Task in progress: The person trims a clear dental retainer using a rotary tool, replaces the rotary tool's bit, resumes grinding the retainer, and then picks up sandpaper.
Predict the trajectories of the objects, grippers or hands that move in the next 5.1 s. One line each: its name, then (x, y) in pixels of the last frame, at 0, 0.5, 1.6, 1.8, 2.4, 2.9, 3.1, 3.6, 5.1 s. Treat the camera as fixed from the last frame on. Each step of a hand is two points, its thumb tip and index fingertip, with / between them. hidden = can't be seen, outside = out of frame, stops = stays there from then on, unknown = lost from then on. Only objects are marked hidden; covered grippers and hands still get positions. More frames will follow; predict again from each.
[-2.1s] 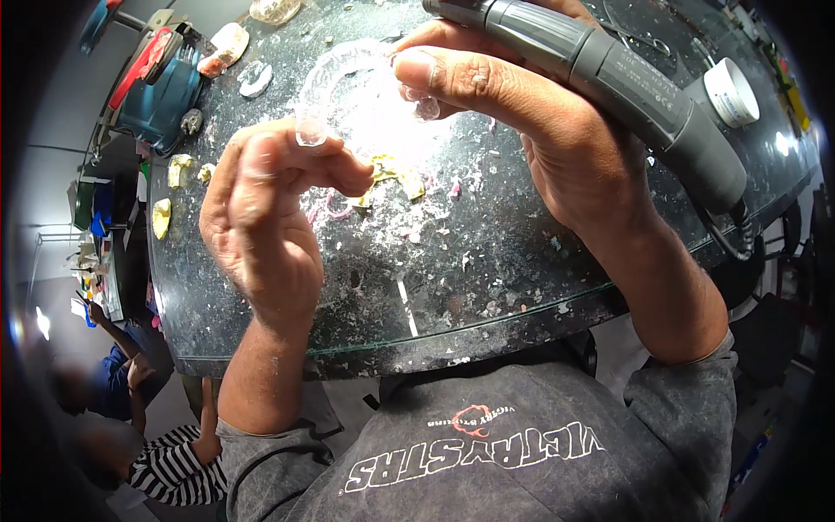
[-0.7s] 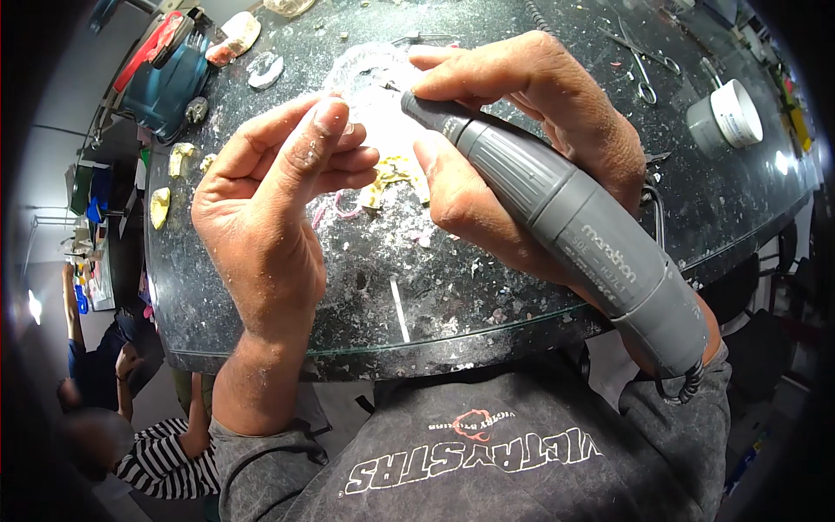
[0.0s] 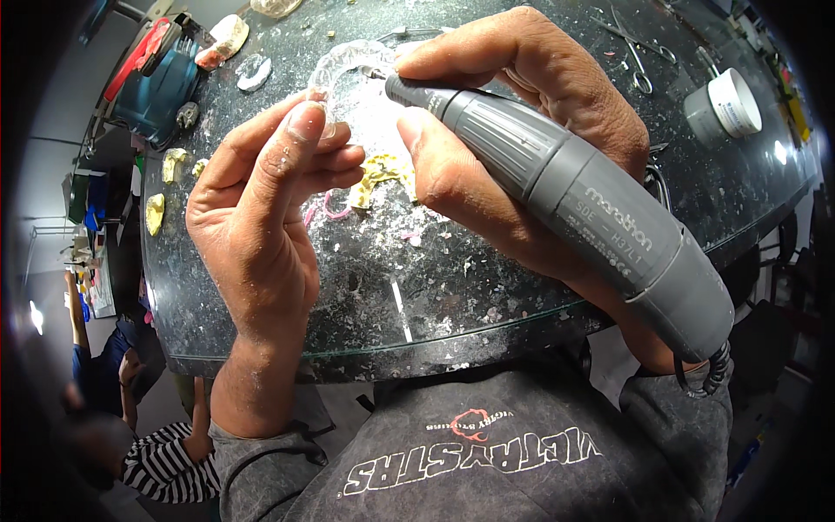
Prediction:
clear dental retainer: (342, 57) (343, 59) (329, 41) (338, 32) (362, 105) (320, 86) (326, 79) (347, 83) (342, 77)
gray rotary tool handpiece: (574, 189) (574, 188) (597, 182) (626, 142) (614, 142) (616, 103) (613, 103) (614, 108) (601, 107)
metal trimming bur bit: (373, 73) (368, 76) (379, 53) (380, 55) (384, 62) (386, 67) (388, 77) (397, 89) (383, 96)
left hand: (289, 135)/(304, 98) (299, 138)/(312, 101) (284, 117)/(303, 90) (306, 116)/(325, 90) (362, 139)/(346, 100) (317, 123)/(291, 93) (322, 131)/(297, 97) (328, 139)/(301, 115) (336, 138)/(308, 114)
right hand: (388, 181)/(441, 88) (382, 177)/(434, 75) (392, 164)/(433, 72) (415, 175)/(456, 73) (429, 184)/(462, 89) (406, 149)/(443, 80) (401, 146)/(440, 77) (401, 150)/(443, 82) (404, 125)/(440, 70)

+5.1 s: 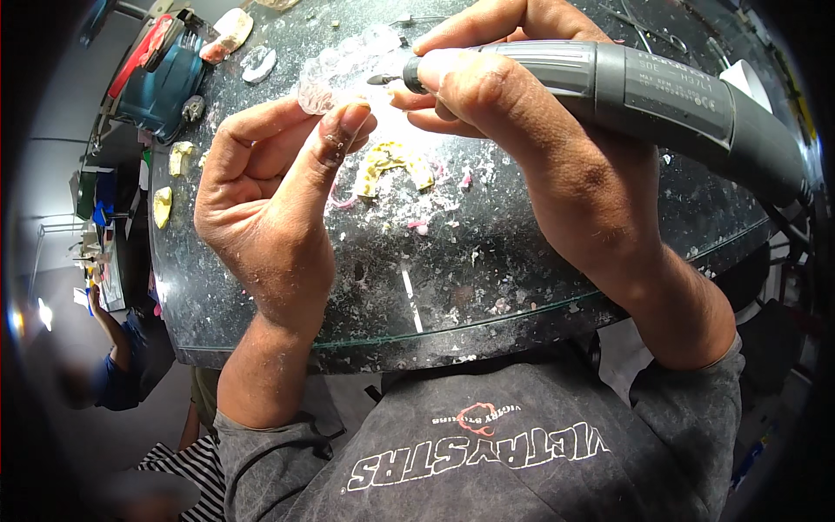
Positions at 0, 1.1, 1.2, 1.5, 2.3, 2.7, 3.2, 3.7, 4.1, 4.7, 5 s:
clear dental retainer: (342, 63) (327, 36) (328, 38) (340, 55) (338, 67) (315, 73) (322, 69) (321, 70) (327, 72) (322, 74) (320, 79)
gray rotary tool handpiece: (611, 89) (639, 83) (640, 81) (565, 136) (604, 100) (611, 78) (607, 70) (606, 72) (599, 82) (592, 92) (584, 102)
metal trimming bur bit: (382, 80) outside outside outside (403, 14) (390, 43) (392, 64) (387, 66) (383, 75) (377, 80) (363, 83)
left hand: (339, 126)/(309, 101) (317, 105)/(316, 74) (309, 102)/(315, 73) (286, 107)/(303, 74) (311, 107)/(344, 90) (295, 98)/(327, 93) (294, 102)/(327, 90) (289, 101)/(324, 90) (294, 105)/(330, 89) (311, 104)/(334, 95) (326, 111)/(336, 102)
right hand: (404, 108)/(442, 53) (422, 1)/outside outside (445, 62)/outside (436, 56)/(430, 15) (460, 43)/(433, 13) (447, 54)/(428, 19) (444, 61)/(429, 23) (440, 66)/(431, 25) (433, 75)/(429, 30) (426, 83)/(423, 33)

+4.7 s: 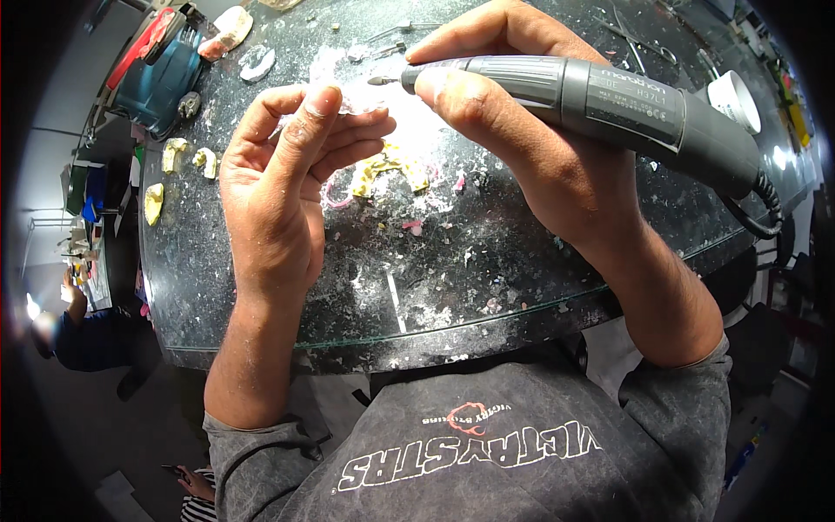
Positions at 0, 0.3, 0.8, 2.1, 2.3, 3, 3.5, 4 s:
clear dental retainer: (326, 73) (325, 78) (314, 75) (342, 100) (382, 101) (360, 65) (357, 67) (353, 74)
gray rotary tool handpiece: (584, 99) (577, 108) (578, 119) (608, 128) (607, 89) (575, 133) (552, 146) (535, 183)
metal trimming bur bit: (382, 81) (369, 83) (367, 74) (415, 15) (422, 8) (363, 72) (347, 96) (337, 106)
left hand: (314, 102)/(336, 94) (329, 109)/(338, 101) (338, 122)/(324, 103) (379, 130)/(364, 108) (372, 127)/(370, 86) (350, 130)/(323, 106) (349, 133)/(330, 108) (350, 138)/(330, 115)
right hand: (437, 78)/(433, 36) (431, 85)/(428, 38) (418, 93)/(421, 41) (421, 43)/outside (433, 57)/(443, 2) (424, 98)/(424, 30) (410, 146)/(414, 70) (393, 170)/(385, 99)

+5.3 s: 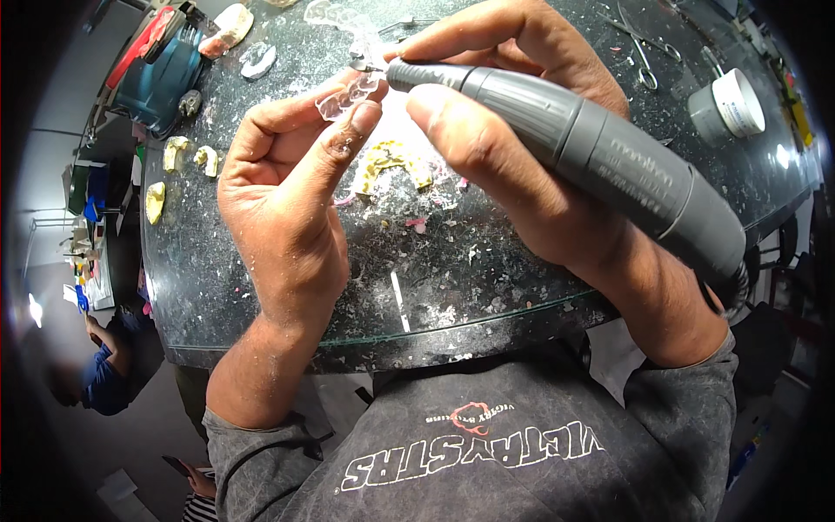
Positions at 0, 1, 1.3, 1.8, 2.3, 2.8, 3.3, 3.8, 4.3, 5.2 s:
clear dental retainer: (363, 55) (363, 52) (360, 45) (393, 61) (340, 47) hidden hidden hidden hidden hidden
gray rotary tool handpiece: (577, 138) (580, 130) (587, 122) (590, 101) (663, 51) (640, 162) (574, 140) (528, 107) (520, 91) (485, 80)
metal trimming bur bit: (368, 69) (360, 73) (358, 72) outside outside outside outside outside (404, 24) hidden
left hand: (352, 127)/(326, 100) (342, 127)/(316, 98) (338, 121)/(313, 95) (324, 113)/(322, 55) (323, 84)/(313, 69) (560, 115)/(560, 5) (602, 238)/(523, 263) (576, 170)/(555, 205) (573, 126)/(556, 125) (530, 102)/(525, 122)
right hand: (420, 78)/(435, 25) (430, 70)/(415, 40) (461, 57)/(421, 24) (441, 75)/(446, 22) outside (695, 122)/(666, 290) (639, 59)/(510, 71) outside (421, 24)/(424, 9) outside

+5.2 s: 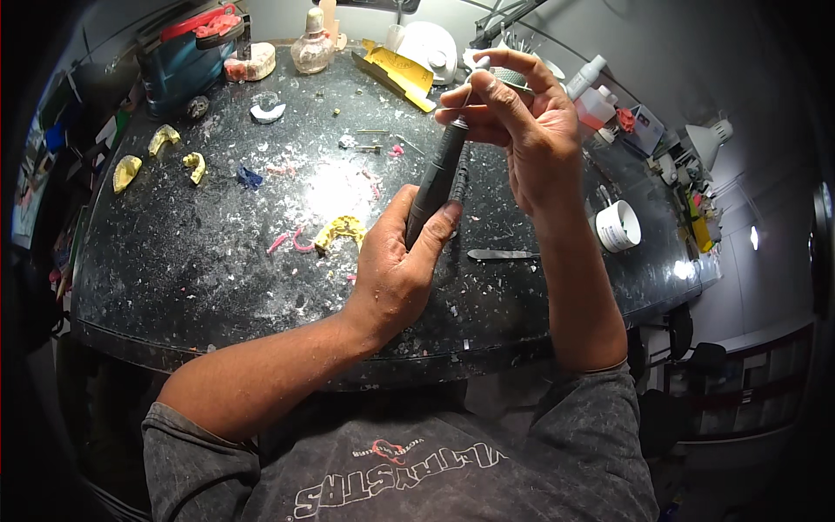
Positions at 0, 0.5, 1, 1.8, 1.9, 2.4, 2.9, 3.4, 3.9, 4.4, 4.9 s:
clear dental retainer: hidden hidden hidden hidden hidden (321, 169) (352, 158) (367, 155) (373, 138) stops
gray rotary tool handpiece: (432, 193) (439, 197) (472, 215) (515, 286) (530, 252) (551, 166) (470, 193) (444, 236) (467, 226) (445, 249) (455, 238)
gray polishing wheel bit: (472, 65) (467, 105) hidden hidden hidden (478, 121) (444, 121) (407, 123) (376, 147) (345, 163) (357, 157)
left hand: (454, 211)/(447, 224) (463, 211)/(455, 219) (490, 249)/(473, 258) (491, 257)/(501, 248) (500, 187)/(526, 173) (329, 177)/(331, 162) (343, 170)/(348, 150) (353, 160)/(361, 151) (349, 176)/(341, 153) stops
right hand: (484, 80)/(474, 59) (484, 100)/(447, 98) (541, 100)/(480, 155) (548, 318)/(508, 329) (553, 279)/(522, 317) (486, 130)/(481, 119) (386, 170)/(395, 130) (381, 201)/(396, 170) (398, 194)/(408, 156) (375, 215)/(389, 174) (387, 204)/(399, 161)

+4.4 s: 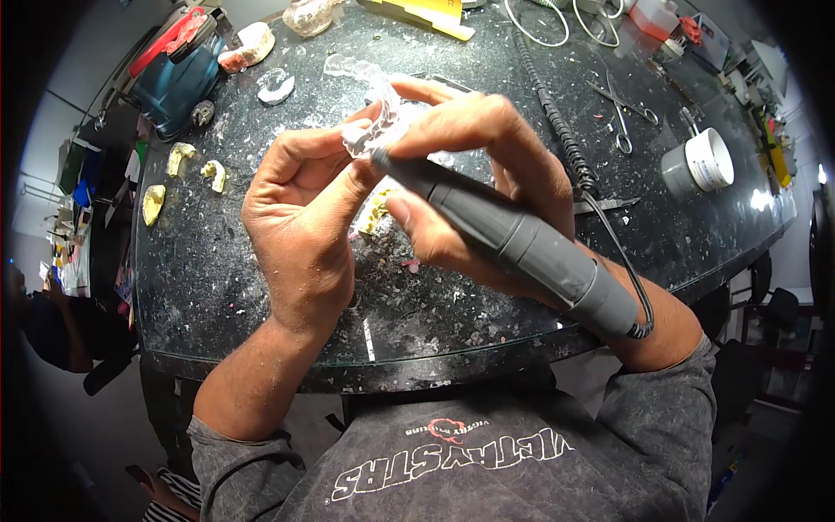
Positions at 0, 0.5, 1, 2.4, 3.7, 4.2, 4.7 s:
gray rotary tool handpiece: (511, 238) (525, 220) (545, 202) (556, 194) (561, 189) (577, 179) (577, 178)
gray polishing wheel bit: (357, 136) (368, 127) (385, 105) (390, 98) (393, 89) (414, 78) (410, 83)
left hand: (372, 164)/(351, 135) (368, 161)/(348, 127) (368, 153)/(346, 128) (355, 149)/(339, 116) (362, 163)/(345, 119) (333, 137)/(337, 95) (325, 140)/(326, 88)
right hand: (410, 199)/(411, 146) (423, 181)/(423, 123) (435, 172)/(430, 113) (457, 156)/(456, 98) (454, 153)/(452, 100) (477, 139)/(484, 77) (472, 145)/(478, 85)

